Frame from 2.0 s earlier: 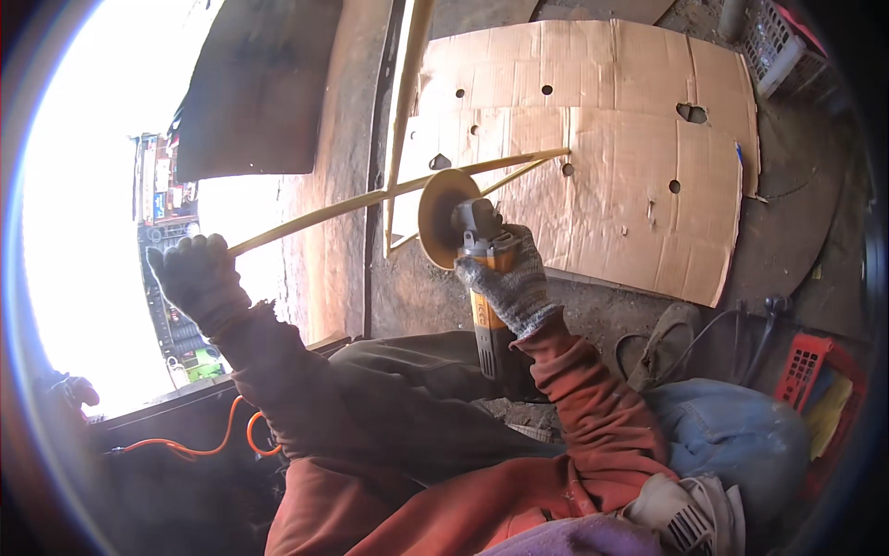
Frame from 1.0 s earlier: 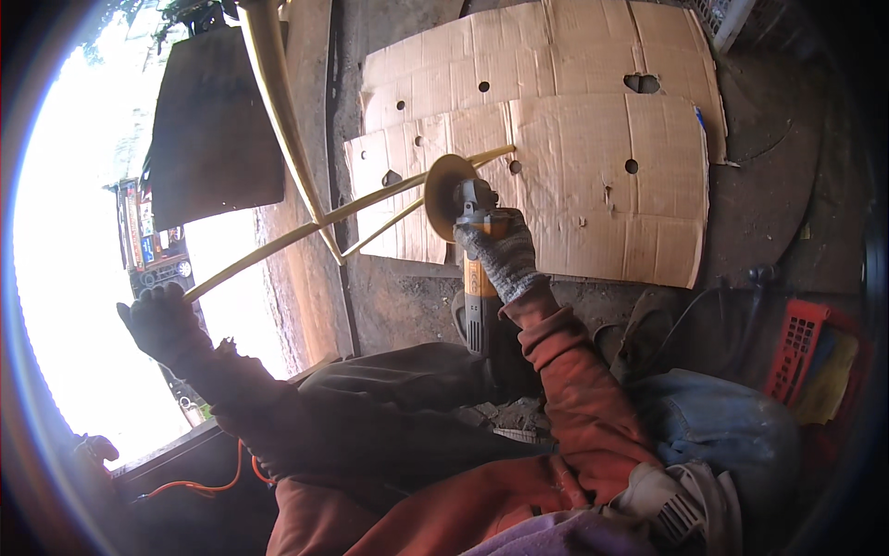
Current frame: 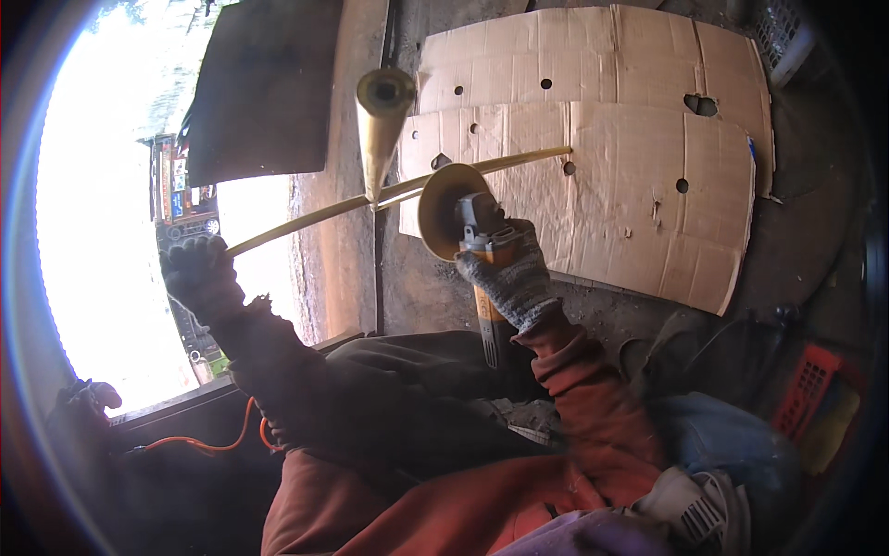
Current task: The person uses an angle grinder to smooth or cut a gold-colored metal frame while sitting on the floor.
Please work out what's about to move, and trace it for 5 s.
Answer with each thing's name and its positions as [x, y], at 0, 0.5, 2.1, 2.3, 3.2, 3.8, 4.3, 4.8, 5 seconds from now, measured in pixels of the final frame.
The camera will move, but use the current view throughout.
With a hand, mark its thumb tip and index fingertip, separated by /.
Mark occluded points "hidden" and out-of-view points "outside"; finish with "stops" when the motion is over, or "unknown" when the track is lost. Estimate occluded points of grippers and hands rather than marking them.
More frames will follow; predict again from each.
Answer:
orange angle grinder: [486, 250] [508, 248] [466, 274] [476, 271] [518, 249] [502, 249] [500, 252] [510, 250] [507, 254]
gold metal rod frame: [374, 197] [372, 194] [377, 196] [370, 203] [381, 201] [388, 200] [390, 200] [404, 195] [390, 210]
left hand: [164, 254]/[181, 268] [182, 241]/[197, 256] [189, 242]/[198, 263] [147, 272]/[158, 304] [178, 259]/[197, 276] [189, 243]/[193, 278] [167, 261]/[181, 282] [133, 299]/[152, 318] [148, 297]/[159, 317]
right hand: [465, 254]/[496, 223] [482, 251]/[506, 226] [444, 289]/[471, 244] [446, 285]/[477, 242] [494, 255]/[526, 230] [473, 263]/[506, 224] [472, 272]/[507, 224] [477, 275]/[513, 223] [483, 274]/[518, 226]

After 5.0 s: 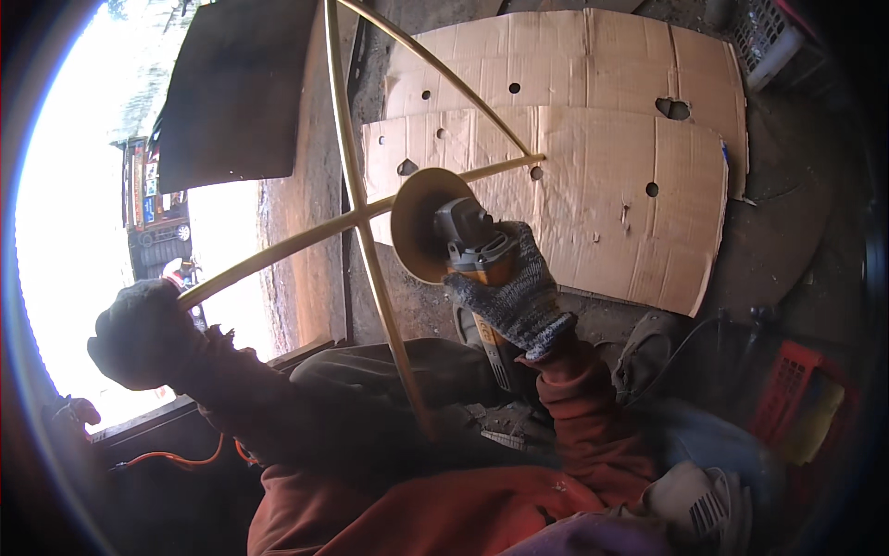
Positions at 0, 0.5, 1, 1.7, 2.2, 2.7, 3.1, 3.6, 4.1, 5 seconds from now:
orange angle grinder: [478, 261] [526, 245] [486, 263] [483, 255] [460, 261] [456, 261] [517, 236] [519, 233] [486, 239] [498, 236]
gold metal rod frame: [360, 215] [357, 217] [346, 220] [331, 215] [330, 217] [330, 211] [327, 214] [330, 206] [329, 200] [355, 182]
left hand: [119, 306]/[131, 327] [134, 282]/[142, 310] [142, 280]/[150, 296] [161, 256]/[167, 274] [165, 268]/[168, 281] [180, 247]/[181, 265] [180, 248]/[177, 266] [174, 252]/[175, 258] [172, 246]/[171, 257] [166, 212]/[169, 250]
right hand: [453, 282]/[489, 233] [508, 248]/[527, 226] [465, 271]/[493, 233] [463, 260]/[489, 229] [444, 274]/[468, 233] [438, 272]/[464, 233] [496, 227]/[519, 214] [495, 227]/[516, 211] [463, 243]/[486, 215] [484, 232]/[500, 214]

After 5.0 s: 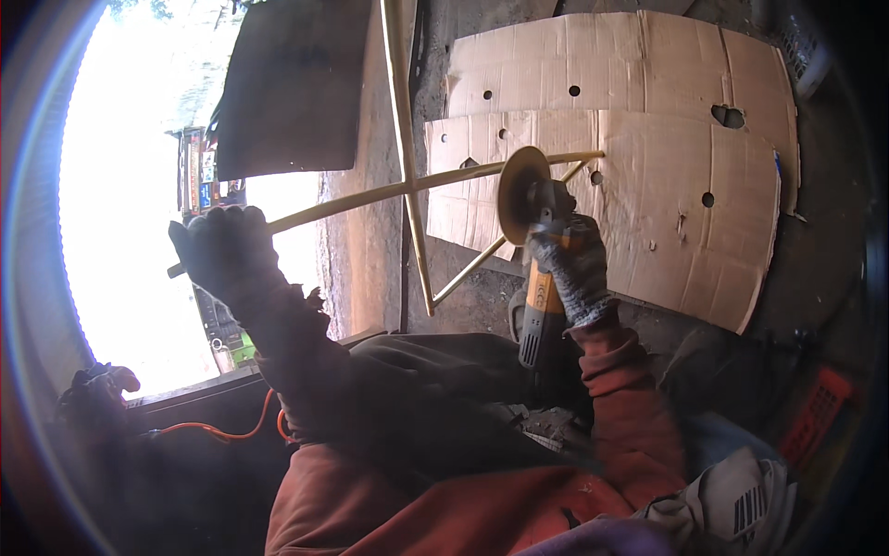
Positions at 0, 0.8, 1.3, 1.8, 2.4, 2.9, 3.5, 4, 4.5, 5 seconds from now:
orange angle grinder: [549, 242] [514, 263] [501, 260] [548, 244] [589, 225] [564, 233] [554, 237] [554, 236] [598, 276] [717, 540]
gold metal rod frame: [410, 186] [405, 198] [389, 202] [385, 201] [394, 194] [391, 198] [385, 203] [417, 184] [420, 148] [266, 126]
left hand: [222, 211]/[225, 246] [210, 238]/[232, 262] [241, 229]/[235, 248] [239, 234]/[237, 244] [241, 223]/[237, 241] [238, 230]/[240, 250] [225, 223]/[233, 243] [220, 221]/[223, 243] [394, 167]/[394, 145] [293, 155]/[304, 161]
right hand: [535, 238]/[551, 220] [487, 271]/[500, 247] [482, 268]/[505, 227] [529, 241]/[553, 217] [571, 206]/[577, 204] [543, 222]/[562, 204] [539, 230]/[556, 211] [525, 238]/[542, 213] [597, 247]/[608, 221] unknown

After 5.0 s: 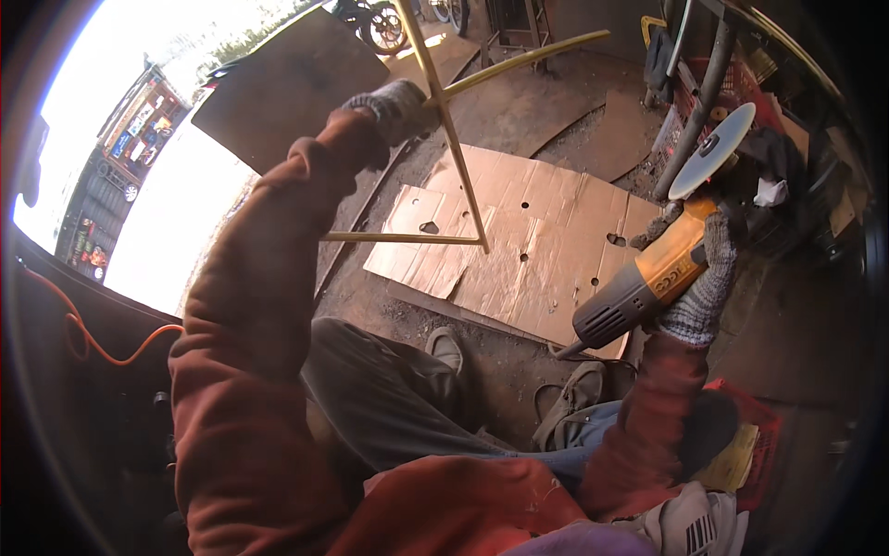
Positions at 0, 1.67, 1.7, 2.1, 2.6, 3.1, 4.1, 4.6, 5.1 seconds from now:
orange angle grinder: [674, 253] [657, 346] [657, 344] [641, 343] [556, 313] [449, 345] [497, 299] [530, 273] [540, 266]
gold metal rod frame: [439, 97] [467, 298] [464, 289] [457, 282] [455, 176] [415, 165] [444, 156] [463, 155] [461, 198]
left hand: [440, 122]/[427, 131] [499, 439]/[487, 419] [480, 415]/[468, 396] [429, 226]/[416, 220] [408, 57]/[399, 69] [385, 34]/[380, 47] [408, 12]/[410, 32] [450, 4]/[444, 25] [540, 25]/[526, 23]
right hand: [719, 224]/[691, 203] [713, 309]/[662, 285] [711, 308]/[660, 287] [690, 312]/[650, 291] [543, 297]/[551, 275] [433, 364]/[446, 323] [474, 320]/[488, 285] [505, 291]/[524, 260] [522, 297]/[534, 253]

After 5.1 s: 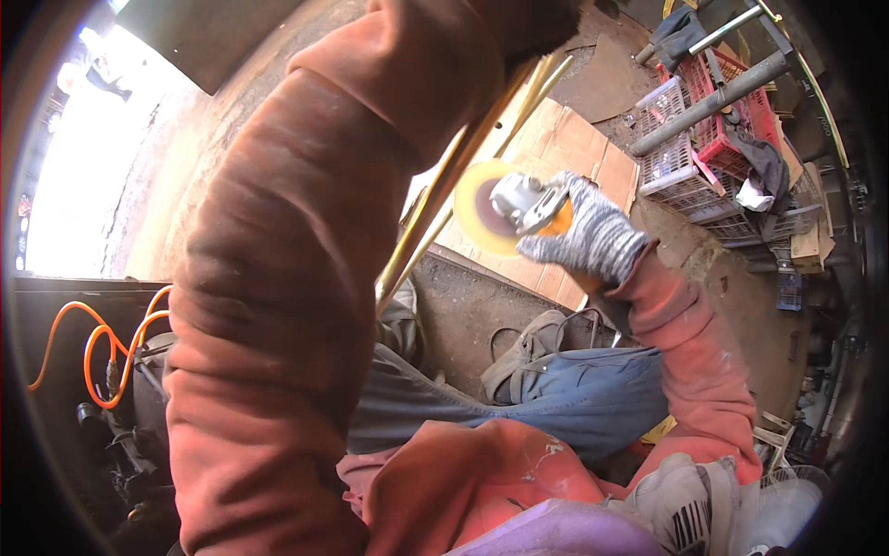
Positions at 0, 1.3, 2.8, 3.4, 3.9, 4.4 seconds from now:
orange angle grinder: [546, 215] [537, 206] [523, 236] [509, 243] [497, 236] [439, 275]
gold metal rod frame: [486, 118] [486, 162] [511, 50] [510, 57] [487, 88] [399, 59]
right hand: [523, 251]/[535, 197] [517, 247]/[530, 174] [497, 256]/[515, 211] [490, 268]/[505, 219] [471, 260]/[482, 209] [414, 305]/[430, 252]

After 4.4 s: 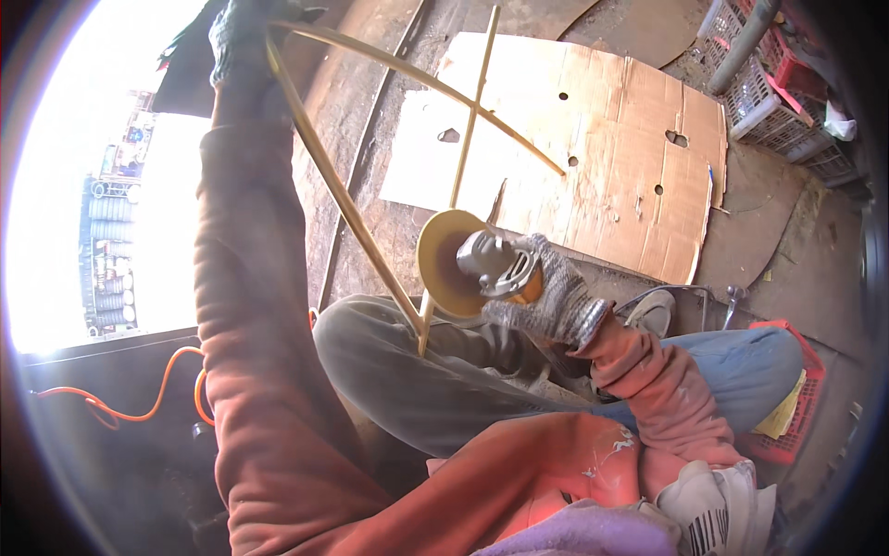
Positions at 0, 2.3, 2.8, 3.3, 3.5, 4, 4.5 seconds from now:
orange angle grinder: [515, 278] [552, 289] [550, 290] [557, 237] [577, 190] [570, 268] [588, 252]
gold metal rod frame: [410, 72] hidden hidden [453, 154] [473, 145] [486, 131] [474, 136]
right hand: [491, 313]/[506, 254] [556, 335]/[541, 241] [552, 338]/[541, 240] [549, 293]/[520, 245] [576, 236]/[568, 180] [547, 322]/[535, 258] [571, 300]/[553, 243]

